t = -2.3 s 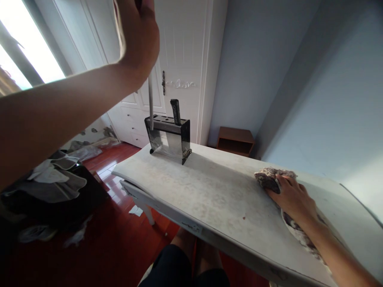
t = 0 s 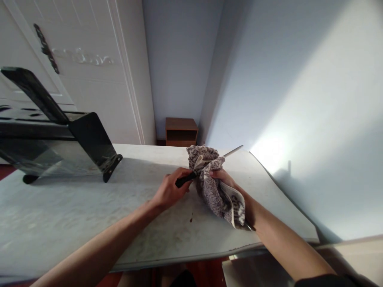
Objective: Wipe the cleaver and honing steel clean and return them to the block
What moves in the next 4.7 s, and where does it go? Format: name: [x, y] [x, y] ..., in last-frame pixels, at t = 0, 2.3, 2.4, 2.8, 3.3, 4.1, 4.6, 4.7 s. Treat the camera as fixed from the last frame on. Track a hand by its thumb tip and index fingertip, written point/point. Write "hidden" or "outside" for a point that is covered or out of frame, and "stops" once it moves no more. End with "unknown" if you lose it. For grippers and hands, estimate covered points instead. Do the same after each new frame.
black-handled honing steel: [206, 167] [183, 158] [182, 154] [189, 150] stops
gray-brown towel with cream edging: [217, 188] [234, 180] [232, 180] [221, 185] [234, 181] [219, 178] [210, 174] [204, 177]
left hand: [193, 181]/[192, 174] [165, 164]/[161, 161] [165, 163]/[161, 160] [177, 167]/[172, 165] [177, 168]/[172, 165] [180, 169]/[178, 165] [181, 168]/[179, 170] [182, 168]/[180, 171]
right hand: [209, 174]/[203, 167] [235, 162]/[225, 160] [230, 163]/[221, 161] [218, 163]/[217, 156] [224, 158]/[223, 145] [214, 152]/[215, 157] [203, 146]/[203, 150] [199, 149]/[198, 153]

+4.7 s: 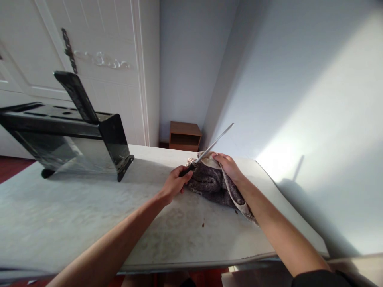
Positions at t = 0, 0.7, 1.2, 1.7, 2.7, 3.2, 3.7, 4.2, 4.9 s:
black-handled honing steel: [203, 155] [208, 155] [205, 159] [203, 162] [200, 162] [200, 163] [202, 163] stops
gray-brown towel with cream edging: [215, 182] [215, 189] [215, 191] [211, 192] stops
left hand: [195, 172]/[191, 174] [198, 173]/[194, 177] [198, 174]/[196, 181] [199, 175]/[195, 184] [194, 171]/[197, 181] [196, 172]/[197, 184] [202, 175]/[197, 185] [204, 177]/[199, 187] [199, 173]/[200, 185]
right hand: [212, 155]/[210, 158] [203, 176]/[200, 174] [207, 177]/[203, 173] [204, 176]/[203, 174] [205, 173]/[202, 168] [206, 176]/[203, 170] [204, 173]/[203, 171] [206, 175]/[205, 175] [207, 175]/[207, 174]

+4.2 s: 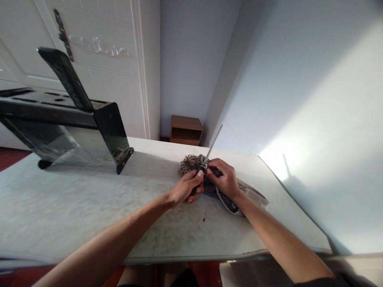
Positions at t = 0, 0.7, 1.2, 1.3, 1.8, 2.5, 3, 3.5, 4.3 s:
black-handled honing steel: [207, 158] [207, 157] [205, 157] [205, 157] [209, 158] [221, 170] [224, 172] [229, 168] [214, 153]
left hand: [206, 171]/[200, 181] [200, 167]/[202, 180] [199, 165]/[201, 178] [200, 165]/[200, 179] [208, 175]/[197, 183] [215, 187]/[199, 193] [215, 190]/[206, 194] [214, 187]/[206, 188] [194, 173]/[195, 167]

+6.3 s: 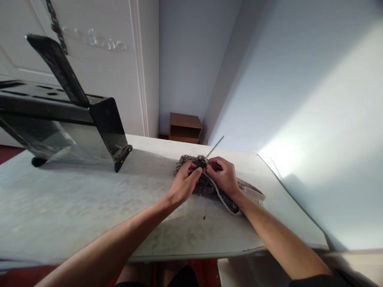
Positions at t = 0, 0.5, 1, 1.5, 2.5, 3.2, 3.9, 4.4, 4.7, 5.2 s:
black-handled honing steel: [206, 158] [198, 155] [202, 154] [205, 156] [207, 156] [205, 155] [212, 158] [214, 158] [207, 158] [196, 153]
gray-brown towel with cream edging: [212, 186] [211, 184] [211, 184] [212, 185] [212, 185] [215, 180] [213, 182] [212, 179] [212, 176] [213, 173]
left hand: [202, 168]/[197, 172] [195, 163]/[191, 168] [198, 165]/[194, 170] [201, 172]/[198, 170] [201, 172]/[200, 169] [197, 165]/[196, 162] [201, 167]/[198, 165] [198, 164]/[197, 162] [190, 161]/[190, 161] [174, 151]/[175, 152]
right hand: [207, 166]/[207, 165] [208, 163]/[208, 164] [207, 163]/[205, 161] [206, 164]/[206, 164] [207, 167]/[207, 165] [214, 155]/[211, 156] [211, 163]/[208, 160] [215, 159]/[213, 160] [218, 154]/[215, 158] [223, 151]/[218, 153]

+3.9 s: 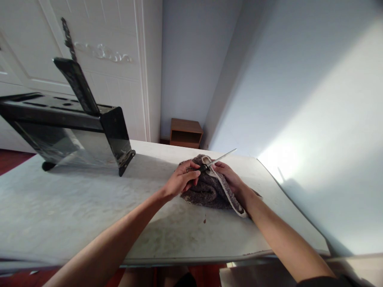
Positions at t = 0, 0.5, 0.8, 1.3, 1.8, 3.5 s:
black-handled honing steel: [212, 163] [213, 163] [207, 162] [196, 158] [187, 152] [155, 148]
gray-brown towel with cream edging: [213, 186] [213, 183] [212, 181] [213, 177] [213, 177] [213, 185]
left hand: [201, 171]/[199, 170] [198, 168]/[198, 167] [191, 165]/[191, 166] [176, 156]/[177, 157] [175, 146]/[168, 152] [127, 133]/[119, 128]
right hand: [211, 167]/[208, 165] [215, 163]/[213, 164] [218, 158]/[215, 163] [223, 156]/[218, 158] [222, 155]/[219, 158] [213, 159]/[212, 164]

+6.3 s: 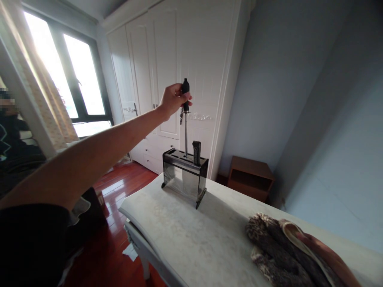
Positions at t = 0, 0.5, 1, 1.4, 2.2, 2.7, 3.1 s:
black-handled honing steel: [186, 118] [186, 123] [186, 147] [186, 151] [189, 153] stops
gray-brown towel with cream edging: hidden hidden [292, 262] [299, 269] [299, 267] outside outside
left hand: [192, 93]/[189, 92] [192, 103]/[191, 100] [193, 134]/[188, 131] [192, 147]/[187, 141] [188, 154]/[183, 149] [271, 271]/[282, 286] [276, 281]/[273, 283]

